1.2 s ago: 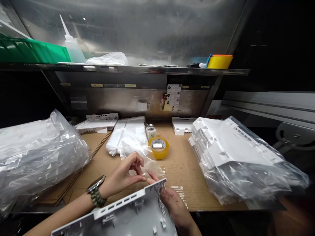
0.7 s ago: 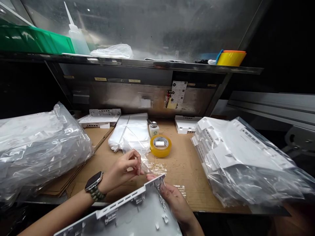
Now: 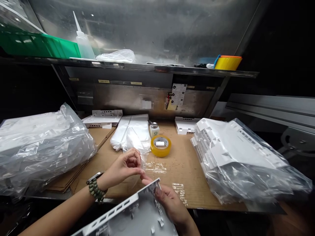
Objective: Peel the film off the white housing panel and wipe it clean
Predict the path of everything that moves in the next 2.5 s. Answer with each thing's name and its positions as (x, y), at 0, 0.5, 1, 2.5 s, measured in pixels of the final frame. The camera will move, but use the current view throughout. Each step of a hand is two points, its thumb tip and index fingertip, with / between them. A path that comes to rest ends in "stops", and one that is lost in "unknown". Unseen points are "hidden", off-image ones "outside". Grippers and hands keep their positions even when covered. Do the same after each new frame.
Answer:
white housing panel: (134, 216) (125, 213) (125, 212) (177, 196)
clear plastic film: (140, 159) (143, 163) (144, 165) (155, 136)
left hand: (145, 172)/(138, 167) (144, 173)/(136, 167) (141, 166)/(136, 165) (148, 151)/(161, 139)
right hand: (156, 187)/(143, 181) (154, 183)/(144, 173) (159, 180)/(148, 174) unknown

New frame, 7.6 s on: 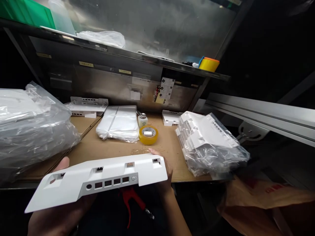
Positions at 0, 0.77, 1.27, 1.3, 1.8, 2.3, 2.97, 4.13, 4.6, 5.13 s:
white housing panel: (101, 180) (117, 172) (118, 159) (121, 159) (115, 164) (117, 164) (120, 172) (73, 162) (74, 159) (74, 156)
left hand: (67, 161)/(100, 158) (75, 159)/(96, 155) (61, 162)/(90, 151) (58, 164)/(89, 151) (41, 173)/(78, 153) (84, 169)/(88, 162) (98, 181)/(94, 183) (59, 171)/(51, 171) unknown

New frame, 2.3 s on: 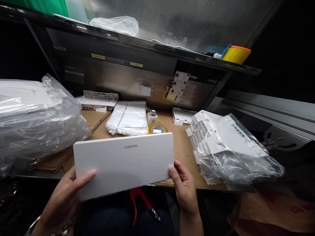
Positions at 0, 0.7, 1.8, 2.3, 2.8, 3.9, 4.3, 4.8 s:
white housing panel: (125, 164) (129, 173) (83, 158) (83, 156) (83, 153) (100, 155) (101, 156) (103, 158)
small white wiping cloth: hidden hidden hidden hidden (157, 112) (110, 162) (108, 167) (133, 143)
left hand: (92, 166)/(97, 159) (106, 184)/(102, 185) (68, 167)/(61, 166) unknown
right hand: (170, 168)/(166, 160) (168, 173)/(165, 167) (151, 114)/(154, 112) (155, 120)/(159, 120) (157, 112)/(157, 110) (110, 157)/(107, 153) (113, 158)/(109, 155) (123, 151)/(120, 148)

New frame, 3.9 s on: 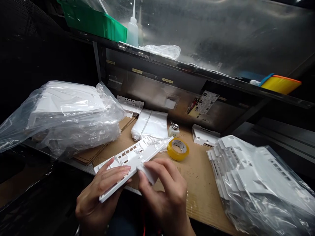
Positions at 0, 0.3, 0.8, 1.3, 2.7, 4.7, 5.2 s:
white housing panel: (134, 163) (134, 163) (136, 165) (139, 166) hidden hidden (133, 181)
small white wiping cloth: (148, 174) (145, 178) (169, 159) (149, 182) (126, 216) (193, 174) (195, 158)
left hand: (127, 178)/(127, 175) (127, 180)/(128, 177) (128, 181)/(130, 180) (131, 182)/(134, 181) unknown
right hand: (147, 169)/(146, 164) (149, 170)/(148, 167) (158, 164)/(156, 162) (155, 172)/(153, 168) (129, 218)/(127, 207) (188, 179)/(189, 173) (198, 162)/(197, 156)

